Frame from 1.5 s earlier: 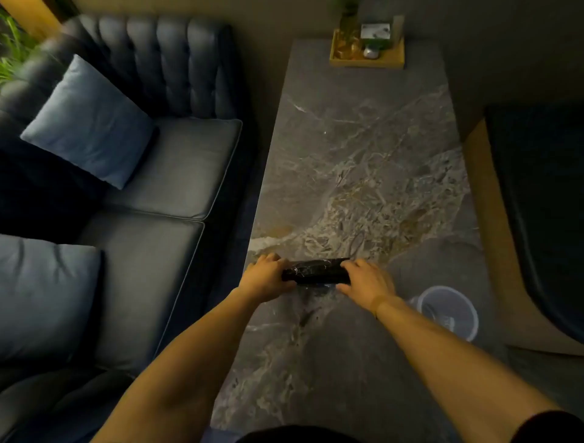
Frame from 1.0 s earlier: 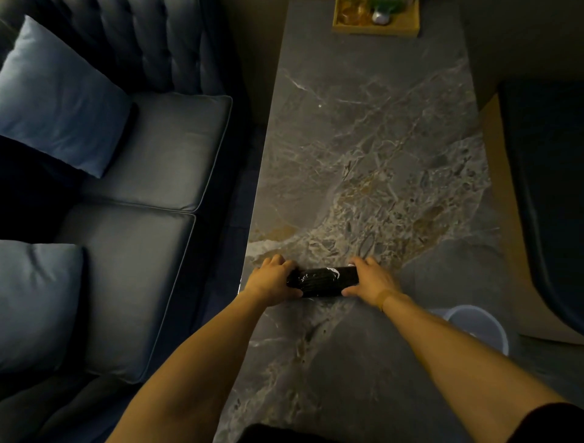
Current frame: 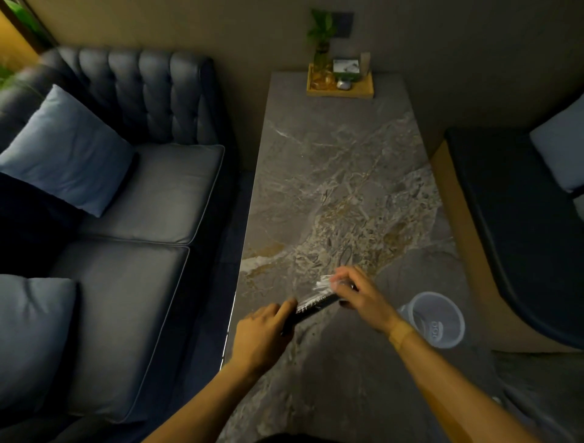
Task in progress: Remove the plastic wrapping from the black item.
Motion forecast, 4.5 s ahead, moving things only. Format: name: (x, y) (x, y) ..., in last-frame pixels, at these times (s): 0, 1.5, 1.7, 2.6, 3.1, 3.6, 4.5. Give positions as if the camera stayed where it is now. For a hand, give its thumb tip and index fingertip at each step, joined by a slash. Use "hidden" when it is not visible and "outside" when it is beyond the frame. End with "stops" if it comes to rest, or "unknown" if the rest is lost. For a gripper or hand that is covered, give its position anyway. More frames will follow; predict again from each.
bundle of black straws: (313, 307) (320, 377) (332, 375) (312, 362) (291, 352) (285, 350) (286, 376)
clear plastic wrapping: (317, 301) (319, 377) (329, 375) (310, 345) (295, 332) (306, 335) (313, 367)
left hand: (293, 333)/(295, 308) (300, 318)/(298, 310) (281, 279)/(282, 283) (297, 319)/(307, 309) (292, 309)/(296, 299) (283, 313)/(288, 300) (293, 340)/(302, 324)
right hand: (332, 285)/(331, 283) (302, 344)/(293, 306) (307, 364)/(286, 321) (297, 334)/(301, 294) (283, 318)/(298, 293) (331, 289)/(317, 297) (319, 286)/(321, 283)

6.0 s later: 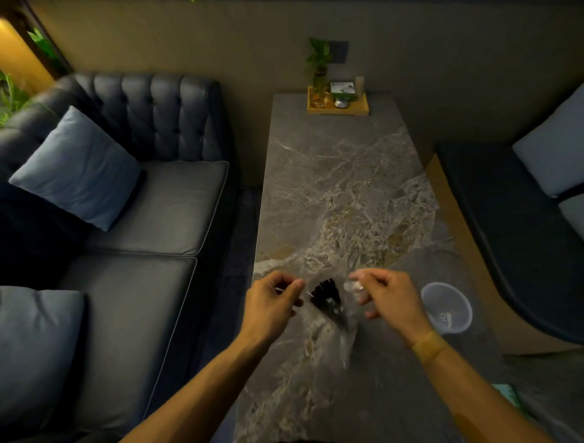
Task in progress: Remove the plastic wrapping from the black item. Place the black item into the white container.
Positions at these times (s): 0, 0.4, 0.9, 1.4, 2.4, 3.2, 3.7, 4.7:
bundle of black straws: (328, 301) (323, 303) (342, 302) (341, 279) (371, 295) (388, 301) (394, 292) (425, 283)
clear plastic wrapping: (331, 315) (332, 314) (343, 300) (344, 276) (405, 289) (419, 292) (429, 284) (460, 268)
left hand: (300, 280)/(302, 287) (298, 272)/(298, 280) (341, 278)/(345, 282) (289, 302)/(286, 289) (325, 285)/(328, 279) (354, 263)/(349, 253) (398, 242)/(389, 233) (488, 204)/(488, 203)
right hand: (360, 274)/(353, 280) (368, 274)/(367, 267) (330, 254)/(340, 278) (366, 229)/(365, 241) (491, 269)/(490, 273) (481, 283)/(477, 286) (474, 287)/(473, 291) (479, 299)/(478, 301)

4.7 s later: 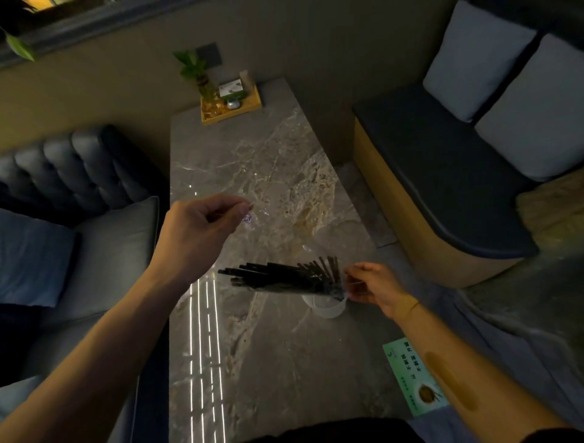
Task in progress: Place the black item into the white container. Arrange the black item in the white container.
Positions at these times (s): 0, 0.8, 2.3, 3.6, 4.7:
bundle of black straws: (281, 278) (320, 286) (318, 291) stops
clear plastic wrapping: (287, 258) (306, 234) (186, 334) (200, 386) (220, 366)
left hand: (245, 205)/(251, 202) (282, 163)/(287, 164) (123, 371)/(125, 371) (185, 388)/(185, 377) (326, 324)/(286, 278)
right hand: (347, 270)/(344, 274) (346, 270)/(343, 274) (234, 271)/(227, 251) (246, 349)/(251, 337) (339, 320)/(337, 253)

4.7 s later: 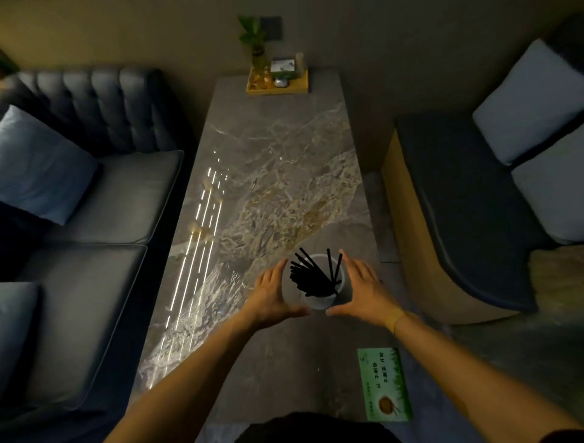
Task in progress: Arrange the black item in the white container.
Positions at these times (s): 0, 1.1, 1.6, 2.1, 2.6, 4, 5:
bundle of black straws: (315, 277) (310, 270) stops
left hand: (312, 311)/(286, 258) (332, 275)/(307, 245) (328, 274)/(303, 243) (320, 270)/(302, 236) (310, 277)/(278, 240) (314, 295)/(287, 260) (206, 365)/(203, 357)
right hand: (325, 310)/(342, 249) (303, 277)/(304, 259) (300, 277)/(304, 255) (301, 284)/(304, 251) (296, 285)/(301, 254) (302, 293)/(306, 247) (296, 349)/(297, 336)

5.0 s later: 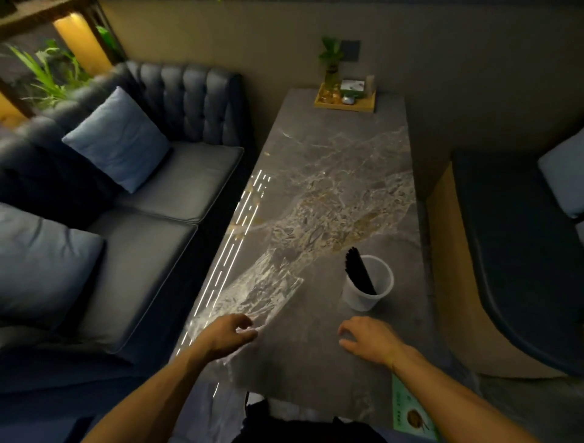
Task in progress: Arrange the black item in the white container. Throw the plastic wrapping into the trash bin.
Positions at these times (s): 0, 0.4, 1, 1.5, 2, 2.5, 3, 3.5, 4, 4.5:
clear plastic wrapping: (251, 300) (251, 300) (248, 306) (250, 296) (256, 306) (266, 306) (302, 341) outside outside outside
left hand: (253, 332)/(249, 326) (200, 321)/(197, 310) (204, 321)/(205, 316) (210, 323)/(208, 326) (219, 335)/(223, 326) (237, 305)/(237, 305) (266, 332)/(265, 332) outside outside outside
right hand: (338, 338)/(338, 328) (289, 329)/(302, 315) (276, 314)/(293, 307) (270, 305)/(277, 304) (275, 316)/(276, 314) (285, 316)/(285, 318) (318, 372)/(319, 373) outside outside unknown

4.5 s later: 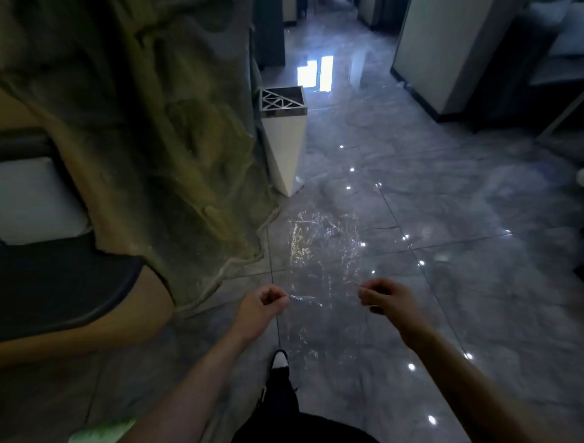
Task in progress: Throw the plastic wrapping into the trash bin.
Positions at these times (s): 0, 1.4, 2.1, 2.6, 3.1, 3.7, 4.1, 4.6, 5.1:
clear plastic wrapping: (324, 279) (365, 137) (349, 97) (358, 78) (366, 63) (332, 49) (305, 54) (302, 62) (313, 69)
left hand: (286, 301)/(286, 301) (339, 149)/(341, 145) (327, 109)/(328, 104) (339, 86)/(340, 85) (351, 71)/(351, 70) (325, 62)/(325, 61) (304, 66)/(305, 63) (307, 70)/(307, 71) (315, 73)/(314, 74)
right hand: (360, 292)/(360, 292) (391, 139)/(390, 140) (368, 96)/(368, 97) (375, 79)/(375, 81) (383, 59)/(382, 60) (346, 46)/(346, 46) (315, 49)/(315, 49) (301, 54)/(299, 56) (306, 63)/(303, 65)

